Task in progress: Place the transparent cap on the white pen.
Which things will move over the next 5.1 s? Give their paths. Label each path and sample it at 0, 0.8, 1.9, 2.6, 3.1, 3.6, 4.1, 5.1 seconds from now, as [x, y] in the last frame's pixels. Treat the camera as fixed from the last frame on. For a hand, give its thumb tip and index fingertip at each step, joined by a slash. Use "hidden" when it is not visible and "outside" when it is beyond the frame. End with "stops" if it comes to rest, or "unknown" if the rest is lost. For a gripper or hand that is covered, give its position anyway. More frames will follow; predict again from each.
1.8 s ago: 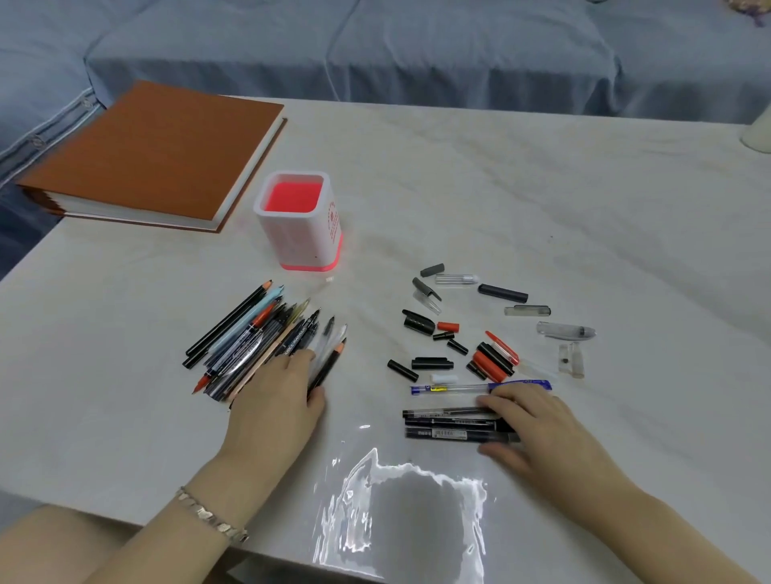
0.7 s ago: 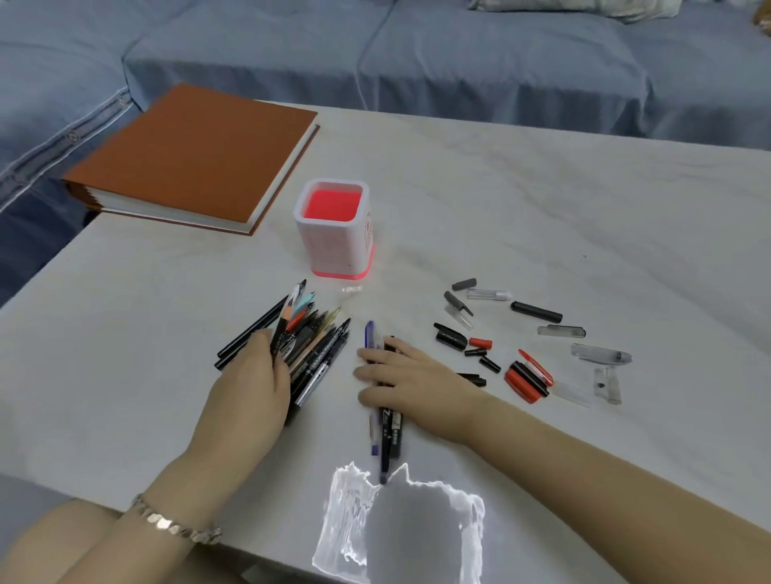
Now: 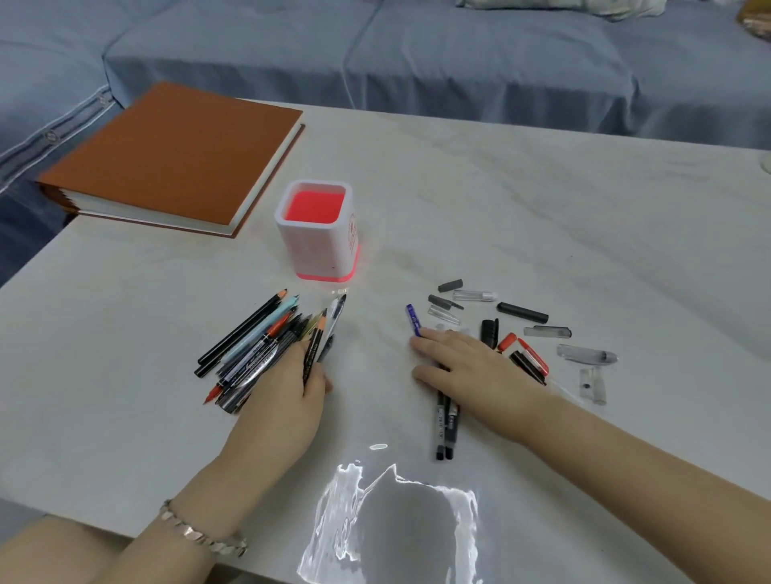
clear pen with blue cap: [430, 355] [412, 362] stops
clear gel pen with black ink: [442, 395] [417, 398] stops
black pencil with orange tip: [311, 354] [332, 371] [367, 380] [368, 372] [346, 357] [372, 374] [425, 392] [441, 411]
white pen: [319, 338] [348, 362] [383, 361] [382, 358] [364, 342] [393, 347] [418, 363] [434, 366]
frosted pen with black tip: [324, 338] [357, 359] [383, 357] [382, 357] [347, 339] [371, 338] [401, 341] [416, 345]
small transparent cap: [443, 315] [443, 315] [443, 315] [443, 315] [439, 314] [494, 306] [497, 342] [493, 382]
left hand: [314, 356]/[323, 374] [353, 376]/[369, 369] [384, 369]/[401, 397] [377, 360]/[396, 390] [358, 348]/[378, 357] [390, 353]/[390, 376] [452, 378]/[425, 364] [471, 409]/[439, 357]
right hand: [432, 390]/[411, 364] [463, 394]/[412, 376] [543, 380]/[529, 377] [538, 371]/[546, 381] [433, 306]/[431, 299] [472, 309]/[473, 301] [490, 328]/[474, 339] [461, 386]/[458, 381]

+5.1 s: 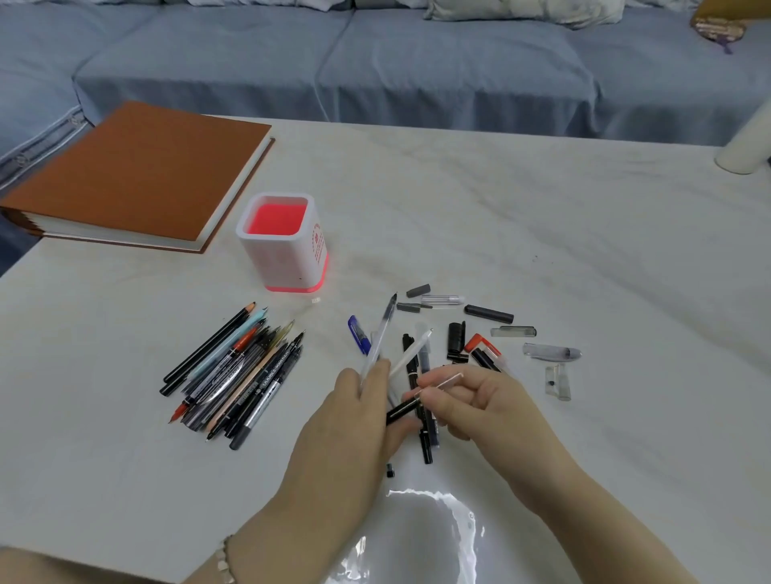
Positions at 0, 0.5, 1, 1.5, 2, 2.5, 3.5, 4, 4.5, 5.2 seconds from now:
black pencil with orange tip: [393, 415] [409, 393] [418, 386] [411, 405] stops
white pen: [393, 371] [365, 402] [329, 361] [373, 376] [369, 386] [364, 390] [422, 411] [409, 437] [461, 387] [396, 373]
frosted pen with black tip: [375, 352] [372, 355] [309, 360] [356, 363] [356, 363] [358, 368] [402, 387] [361, 382] [352, 370] [391, 375]
small transparent cap: [443, 384] [477, 358] [423, 324] [398, 348] [398, 348] [398, 348] [398, 348] [398, 348] [398, 348] hidden
transparent cap with white end: [469, 398] [469, 398] [469, 398] [469, 398] [469, 398] [459, 408] [486, 369] [451, 404] [478, 330] [389, 325]
wide red cap: [492, 385] [492, 385] [492, 385] [492, 385] [472, 393] [473, 399] [487, 401] stops
left hand: [428, 412]/[399, 362] [397, 384]/[371, 411] [326, 368]/[347, 375] [370, 383]/[391, 377] [355, 385]/[372, 359] [357, 393]/[358, 387] [403, 415]/[395, 416] [372, 406]/[371, 425] [357, 387]/[366, 414] [384, 379]/[393, 392]
right hand: [417, 389]/[412, 385] [455, 353]/[439, 366] [408, 331]/[415, 318] [549, 369]/[543, 361] [479, 397]/[485, 394] [455, 431]/[465, 419] [490, 359]/[473, 347] [445, 396]/[432, 394] [471, 324]/[480, 314] [556, 369]/[557, 377]

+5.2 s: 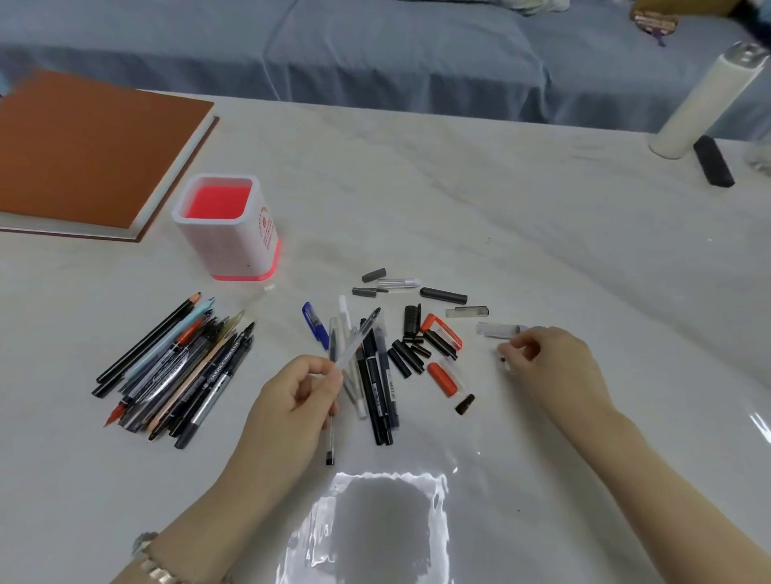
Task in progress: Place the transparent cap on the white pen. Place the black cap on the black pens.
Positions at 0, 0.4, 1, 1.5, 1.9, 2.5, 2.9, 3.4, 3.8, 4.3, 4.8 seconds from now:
frosted pen with black tip: [343, 360] [349, 359] [341, 364] [338, 365] [330, 368] [351, 384] [364, 391] [355, 352] [362, 350] [353, 374] [348, 374]
transparent cap with clip: [507, 354] [504, 355] [484, 360] [450, 360] [447, 355] [427, 342] [426, 356] [419, 321] [413, 318] [363, 309] [331, 324]
grey and silver rollerball pen: [214, 393] [214, 393] [214, 393] [214, 393] [214, 393] [214, 393] [214, 393] [214, 393] [214, 393] [223, 390] [256, 381]
left hand: [336, 365]/[345, 377] [340, 368]/[351, 381] [333, 373]/[343, 383] [329, 377]/[340, 390] [321, 380]/[332, 389] [338, 398]/[343, 396] [352, 401]/[358, 398] [331, 367]/[351, 354] [350, 363]/[365, 352] [212, 415]/[210, 407] [256, 381]/[244, 394]
right hand: [506, 346]/[508, 353] [509, 355]/[511, 371] [482, 363]/[477, 363] [438, 375]/[439, 356] [438, 359]/[413, 343] [418, 333]/[406, 332] [409, 360]/[398, 351] [406, 321]/[395, 312] [393, 320]/[390, 304] [337, 336]/[331, 325] [441, 318]/[428, 316]

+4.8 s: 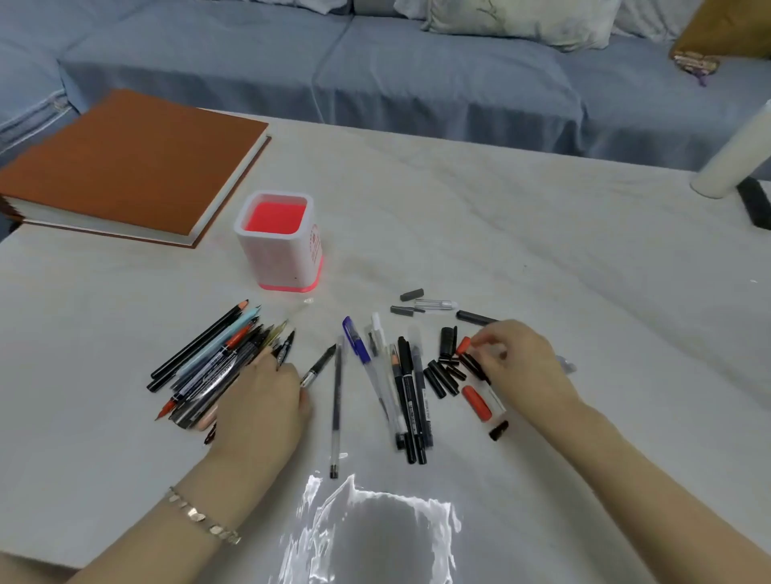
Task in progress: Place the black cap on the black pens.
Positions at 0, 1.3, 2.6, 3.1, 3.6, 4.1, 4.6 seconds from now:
grey and silver rollerball pen: [298, 389] [429, 371] [360, 419] stops
long dark grey cap: [479, 319] [498, 332] [349, 376] stops
black twin-tip marker: [254, 382] [254, 382] [279, 376] [345, 368] [368, 379] [409, 391] [414, 391]
left hand: [297, 389]/[285, 401] [419, 388]/[432, 380] [276, 398]/[281, 372] [346, 372]/[355, 373] [369, 385]/[383, 392] [407, 397]/[426, 401] [414, 397]/[434, 398]
right hand: [480, 342]/[466, 339] [503, 329]/[505, 300] [403, 368]/[394, 355] [459, 357]/[448, 349] [465, 334]/[456, 324] [485, 349]/[463, 330] [474, 364]/[450, 361]

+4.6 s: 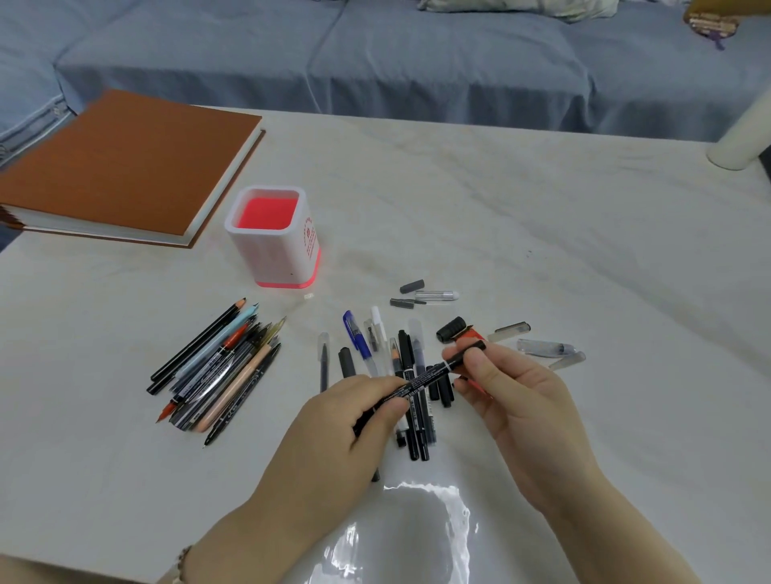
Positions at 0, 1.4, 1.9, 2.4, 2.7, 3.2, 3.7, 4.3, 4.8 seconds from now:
black twin-tip marker: [410, 389] [389, 393] [412, 407] [410, 431] [378, 394] [402, 410] [409, 411] stops
black twin-tip marker: [243, 394] [243, 394] [243, 394] [243, 394] [243, 394] [259, 396] [282, 389] [372, 371] [414, 392]
black pen cap: [480, 362] [480, 362] [480, 362] [480, 362] [480, 362] [480, 362] [485, 362] [506, 344] [492, 365]
slim black cap: hidden [485, 352] [470, 381] [460, 399] [422, 357] [380, 354] [391, 355] stops
left hand: [409, 395]/[431, 396] [384, 397]/[413, 406] [414, 415]/[433, 406] [396, 426]/[417, 459] [359, 399]/[374, 413] [254, 414]/[252, 406] [283, 390]/[275, 402] [372, 375]/[392, 352] [402, 404]/[421, 383]
right hand: [471, 359]/[445, 357] [469, 350]/[464, 344] [451, 382]/[442, 380] [439, 404]/[438, 404] [410, 362]/[399, 364] [391, 348]/[400, 334] [485, 360]/[484, 357] [476, 337]/[474, 334] [470, 363]/[456, 361]

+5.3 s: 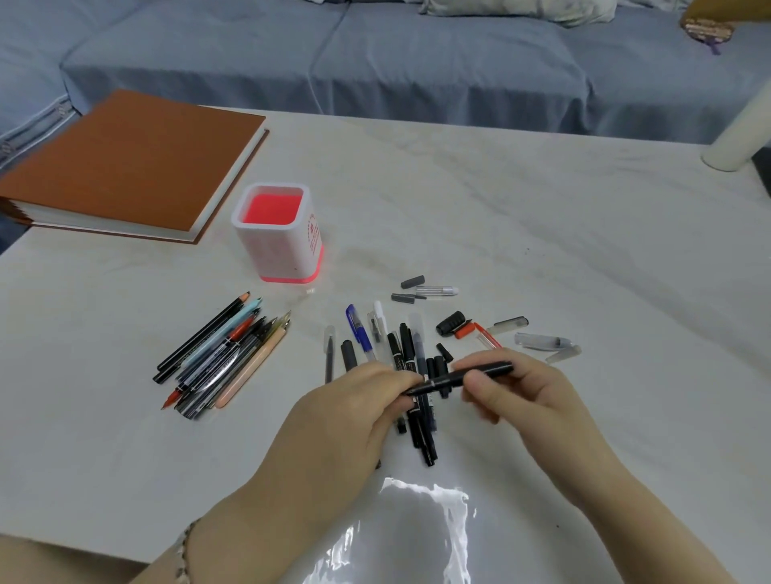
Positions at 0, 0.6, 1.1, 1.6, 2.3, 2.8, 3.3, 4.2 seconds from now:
black twin-tip marker: [424, 388] [369, 389] [381, 390] [400, 394] [419, 404] [348, 357] [334, 355] [364, 366]
black cap with clip: [442, 377] [442, 376] [482, 363] [480, 379] [466, 400] [353, 311] [287, 341] [302, 353]
black pen cap: [484, 372] [496, 359] stops
small black cap: [445, 353] [445, 353] [445, 353] [445, 353] [445, 353] [445, 353] [452, 349] [449, 378]
left hand: [417, 395]/[432, 388] [361, 389]/[374, 375] [373, 388]/[390, 378] [389, 401]/[410, 386] [411, 406]/[430, 403] [352, 355]/[369, 341] [339, 350]/[323, 340] [374, 363]/[365, 355]
right hand: [454, 376]/[449, 373] [439, 369]/[433, 343] [473, 367]/[465, 361] [469, 377]/[465, 373] [469, 412]/[445, 395] [441, 344]/[434, 322] [445, 357]/[439, 353] [436, 397]/[438, 377]

